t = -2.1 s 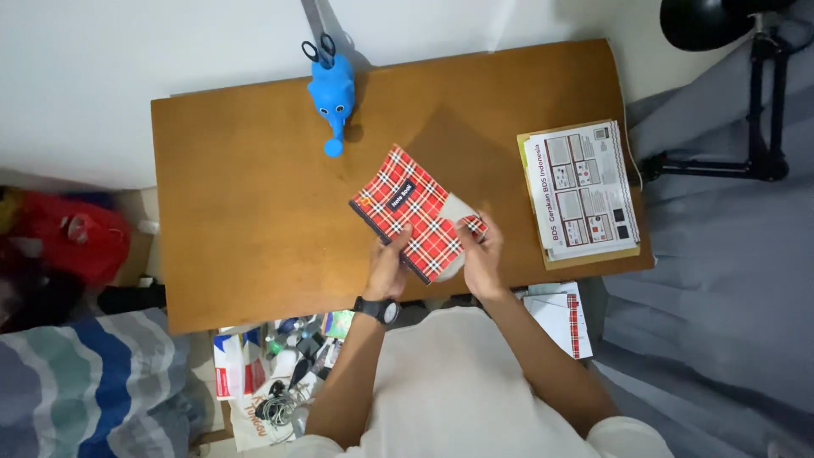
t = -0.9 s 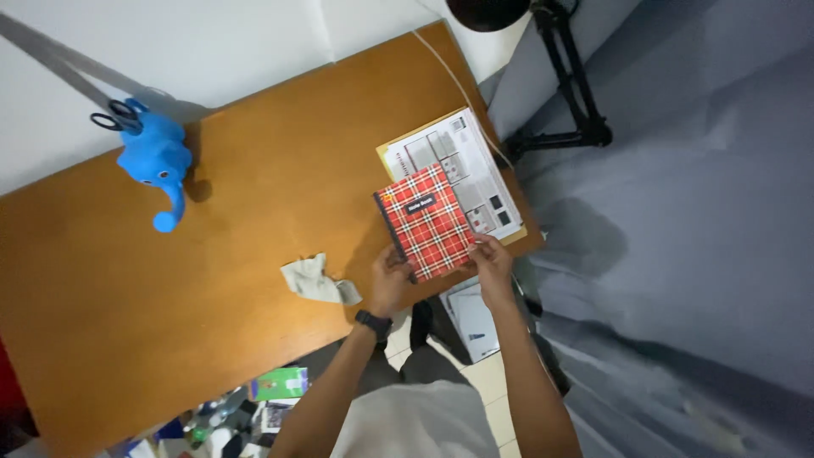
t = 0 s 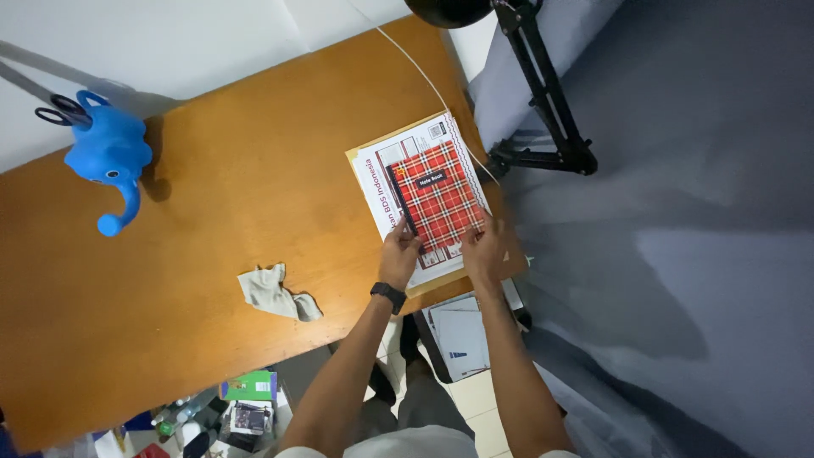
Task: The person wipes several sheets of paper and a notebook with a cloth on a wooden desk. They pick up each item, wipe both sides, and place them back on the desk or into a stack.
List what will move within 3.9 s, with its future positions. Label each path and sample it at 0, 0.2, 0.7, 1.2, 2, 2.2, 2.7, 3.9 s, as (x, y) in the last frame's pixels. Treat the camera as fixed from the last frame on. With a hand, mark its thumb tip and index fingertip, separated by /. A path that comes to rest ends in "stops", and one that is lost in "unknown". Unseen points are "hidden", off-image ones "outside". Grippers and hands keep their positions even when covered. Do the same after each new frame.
red plaid notebook: (436, 196) (438, 195) (441, 191) (444, 220) stops
white square paper with blue circle: (459, 331) (459, 331) (459, 331) (459, 331) (459, 331) (459, 331) (460, 334) (476, 331)
left hand: (422, 239)/(405, 217) (426, 237)/(408, 214) (431, 238)/(407, 211) (384, 358)/(380, 344) (451, 390)/(440, 377) (455, 358)/(438, 344) (461, 356)/(446, 341) (459, 362)/(445, 363)
right hand: (471, 229)/(481, 211) (471, 226)/(483, 209) (475, 226)/(483, 207) (516, 354)/(511, 345) (485, 374)/(487, 365) (476, 348)/(485, 329) (471, 339)/(475, 317) (494, 332)/(497, 327)

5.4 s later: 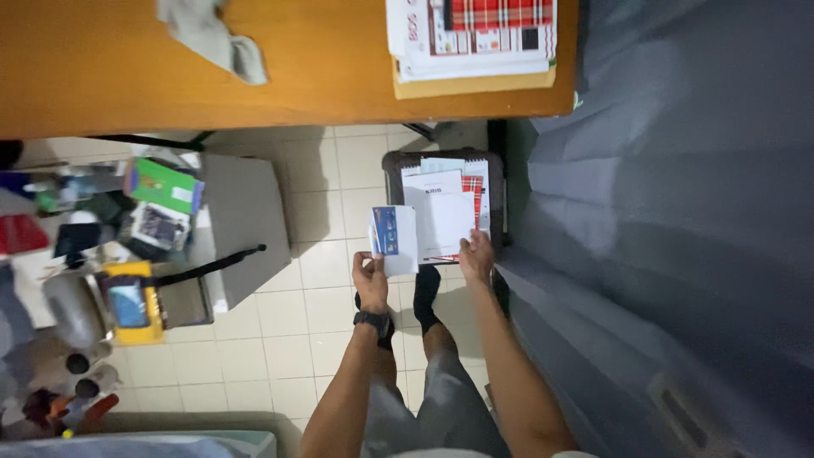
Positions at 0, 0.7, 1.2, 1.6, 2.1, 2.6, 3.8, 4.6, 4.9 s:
light grey cloth: (214, 36) (214, 36) (208, 4) (107, 53) (79, 6) outside outside outside (225, 6)
white envelope with blue print: (394, 239) (310, 246) (95, 108) (125, 46) outside outside outside outside outside
left hand: (377, 256)/(376, 258) (281, 234)/(290, 229) (51, 83)/(66, 83) (97, 68)/(98, 35) outside outside outside outside outside
right hand: (462, 241)/(473, 229) (336, 247)/(343, 217) (142, 1)/outside outside outside outside outside outside outside

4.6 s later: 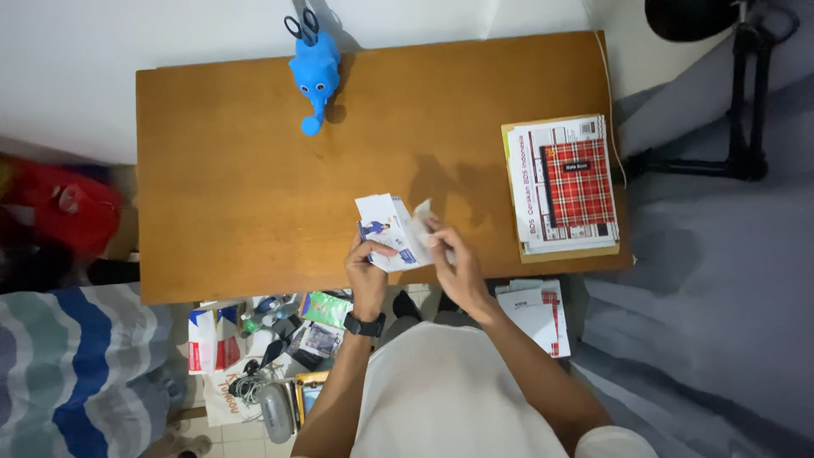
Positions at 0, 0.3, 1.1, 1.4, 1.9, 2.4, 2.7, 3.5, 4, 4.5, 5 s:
red plaid notebook: (577, 183) (577, 183) (577, 183) (578, 174) (581, 172) (579, 170) (580, 174) (574, 208) stops
light grey cloth: (425, 225) (416, 223) (408, 239) stops
white envelope with blue print: (394, 233) (378, 227) (507, 191) (512, 180) (520, 183) stops
left hand: (397, 247)/(393, 254) (378, 246)/(375, 254) (498, 206)/(484, 186) (505, 193)/(494, 177) (514, 199)/(503, 185) (516, 188)/(511, 179) (514, 188)/(512, 177) (435, 354)/(436, 348) (490, 348)/(484, 341) (518, 337)/(504, 323) (529, 342)/(511, 325)
right hand: (429, 245)/(428, 241) (414, 245)/(410, 232) (521, 208)/(529, 197) (552, 190)/(570, 180) (564, 189)/(568, 182) (555, 189)/(561, 183) (553, 195)/(560, 189) (509, 416)/(509, 410) (533, 355)/(533, 348) (539, 330)/(556, 321) (537, 333)/(554, 329)

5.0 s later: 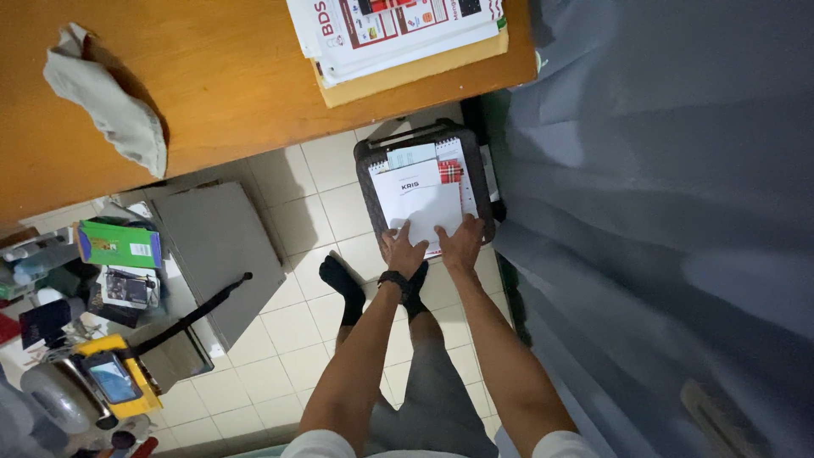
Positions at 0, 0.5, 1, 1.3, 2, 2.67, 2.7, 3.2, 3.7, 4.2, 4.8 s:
light grey cloth: (107, 102) (107, 102) (107, 102) (107, 102) (107, 102) (96, 93) (104, 85) outside outside outside outside
white square paper with blue circle: (426, 215) (430, 213) (429, 217) (398, 250) outside outside outside outside outside outside outside
left hand: (427, 242)/(407, 222) (423, 237)/(406, 219) (420, 241)/(402, 225) (379, 270)/(373, 259) outside outside outside outside outside outside outside
right hand: (437, 226)/(461, 218) (445, 221)/(455, 225) (449, 223)/(456, 226) (429, 255)/(438, 257) (131, 342)/(134, 322) (24, 96)/(30, 88) (31, 83)/(38, 74) outside outside outside outside

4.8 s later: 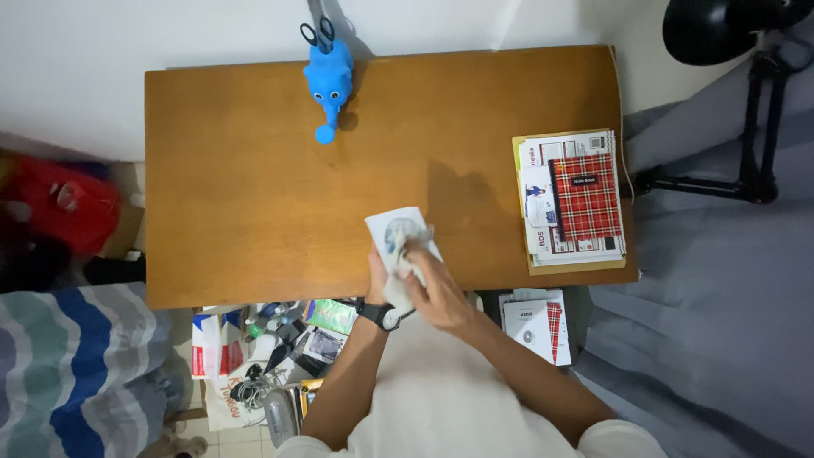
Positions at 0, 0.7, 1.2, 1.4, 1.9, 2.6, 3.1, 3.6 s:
light grey cloth: (407, 257) (413, 209) (426, 212) (403, 225) (434, 198) (397, 221) (379, 231) (405, 213)
white square paper with blue circle: (401, 243) (422, 232) (411, 229) (421, 225) (416, 235) (408, 227) (414, 225) (390, 221)
left hand: (390, 226)/(405, 220) (400, 216)/(422, 215) (385, 210)/(416, 213) (372, 218)/(413, 216) (392, 220)/(410, 213) (375, 219)/(396, 213) (359, 217)/(396, 212) (362, 222)/(378, 210)
right hand: (406, 274)/(402, 255) (419, 240)/(403, 218) (430, 241)/(413, 218) (401, 257)/(385, 241) (437, 226)/(419, 201) (404, 255)/(382, 243) (392, 251)/(372, 238) (431, 246)/(400, 229)

